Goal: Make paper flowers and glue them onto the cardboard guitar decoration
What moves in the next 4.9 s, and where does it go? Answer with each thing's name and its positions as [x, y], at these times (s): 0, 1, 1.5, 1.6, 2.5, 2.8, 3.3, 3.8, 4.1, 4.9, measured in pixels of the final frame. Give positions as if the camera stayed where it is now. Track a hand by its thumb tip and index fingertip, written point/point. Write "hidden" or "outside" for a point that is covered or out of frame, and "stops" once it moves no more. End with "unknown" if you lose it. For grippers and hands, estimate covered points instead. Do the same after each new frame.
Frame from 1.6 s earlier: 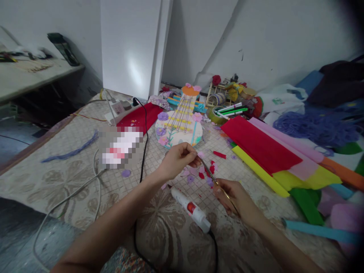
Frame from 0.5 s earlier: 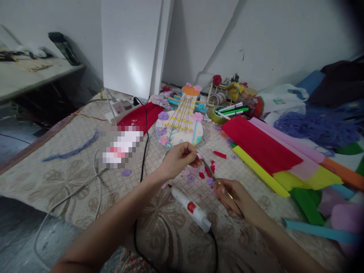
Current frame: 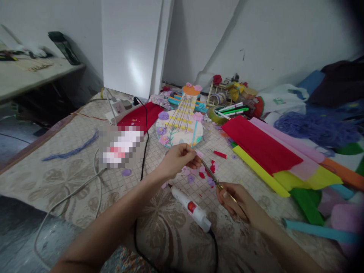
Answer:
gold-handled scissors: [218, 184] [217, 182] [217, 182] [217, 182] [225, 163] [214, 158] [230, 150] [224, 168] [223, 178] [224, 180]
small pink paper piece: [199, 154] [200, 155] [200, 156] [200, 156] hidden hidden [216, 160] [209, 158] [210, 158] [213, 160]
left hand: [197, 153]/[195, 156] [199, 154]/[195, 157] [197, 155]/[196, 157] [197, 155]/[196, 158] [200, 166]/[200, 168] [201, 170]/[204, 173] [216, 162]/[211, 159] [209, 157]/[206, 159] [209, 158]/[207, 160] [213, 160]/[209, 162]
right hand: [216, 190]/[221, 203] [211, 190]/[222, 201] [211, 191]/[222, 201] [211, 191]/[223, 201] [216, 176]/[217, 173] [213, 171]/[216, 173] [219, 159]/[218, 162] [223, 170]/[219, 182] [222, 187]/[226, 198] [220, 187]/[229, 200]

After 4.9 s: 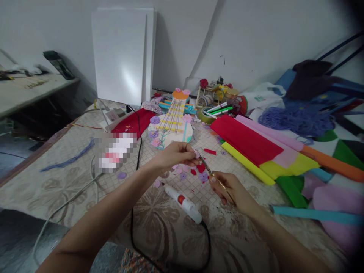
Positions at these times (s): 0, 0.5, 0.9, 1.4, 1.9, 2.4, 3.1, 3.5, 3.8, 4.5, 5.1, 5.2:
gold-handled scissors: [212, 174] [214, 174] [213, 176] [212, 176] [213, 177] [229, 168] [220, 179] [221, 185] stops
small pink paper piece: [198, 155] [199, 157] [200, 157] [199, 157] [199, 157] [191, 155] [189, 152] [194, 155] [191, 157] [193, 154] [195, 154] hidden
left hand: [198, 156]/[195, 158] [198, 156]/[195, 157] [200, 158]/[197, 159] [200, 158]/[197, 159] [200, 158]/[196, 158] [190, 155]/[187, 156] [191, 151]/[185, 153] [196, 154]/[191, 154] [192, 156]/[189, 157] [192, 155]/[191, 158] stops
right hand: [206, 180]/[216, 191] [209, 181]/[218, 191] [210, 182]/[217, 194] [209, 182]/[218, 194] [208, 183]/[218, 193] [225, 172]/[232, 180] [221, 185]/[221, 182] [239, 175]/[235, 174] [234, 174]/[232, 174] [206, 151]/[207, 153] [204, 150]/[205, 153] [203, 151]/[204, 153]

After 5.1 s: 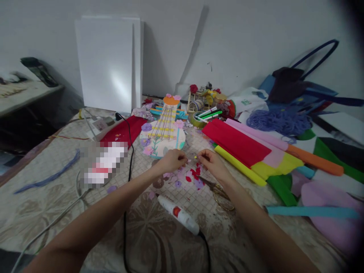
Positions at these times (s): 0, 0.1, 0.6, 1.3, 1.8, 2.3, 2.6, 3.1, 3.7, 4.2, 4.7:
gold-handled scissors: [216, 190] [216, 190] [216, 190] [216, 190] [215, 189] [217, 182] [203, 184] stops
small yellow paper piece: [196, 157] [194, 157] [191, 156] [190, 159] [184, 159] [183, 163] stops
right hand: [197, 156]/[199, 158] [196, 157]/[198, 159] [193, 156]/[194, 157] [198, 161]/[199, 166] [219, 193]/[223, 192] [213, 189]/[212, 190] [201, 192]/[208, 202] [199, 193]/[210, 200] stops

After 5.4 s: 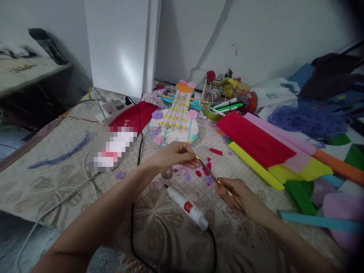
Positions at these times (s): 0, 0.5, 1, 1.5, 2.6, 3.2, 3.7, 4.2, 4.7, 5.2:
gold-handled scissors: [217, 181] [218, 182] [217, 183] [218, 184] [218, 183] [218, 183] [218, 183] [217, 184] [223, 191] [232, 209]
right hand: [213, 189]/[224, 199] [213, 190]/[224, 199] [216, 189]/[224, 201] [217, 190]/[224, 201] [215, 191]/[226, 201] [216, 191]/[227, 202] [214, 191]/[227, 201] [213, 193]/[225, 201] [220, 202]/[231, 205] [235, 189]/[229, 187]

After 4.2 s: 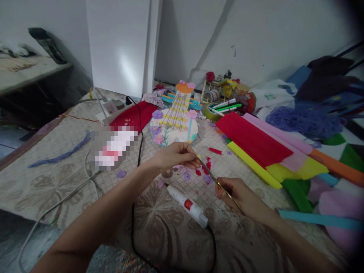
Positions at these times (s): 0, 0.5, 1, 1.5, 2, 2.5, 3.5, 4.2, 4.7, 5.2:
gold-handled scissors: [217, 182] [222, 190] [231, 207] stops
small yellow paper piece: [198, 156] [196, 155] hidden hidden hidden [197, 155] [205, 155] [207, 159] [207, 156] [205, 161]
left hand: [199, 157]/[196, 159] [195, 155]/[194, 155] [195, 158]/[196, 160] [194, 158]/[194, 160] [197, 156]/[195, 159] [195, 156]/[196, 158] [203, 156]/[206, 159] [203, 161]/[203, 162] [205, 156]/[204, 158] [206, 162]/[203, 167]
right hand: [213, 191]/[224, 199] [220, 200]/[230, 203] [234, 188]/[228, 186] [203, 160]/[199, 161] [206, 160]/[201, 161] [208, 159]/[206, 160] [212, 160]/[207, 159] [208, 162]/[210, 163] [209, 157]/[212, 160] [207, 158]/[208, 162]

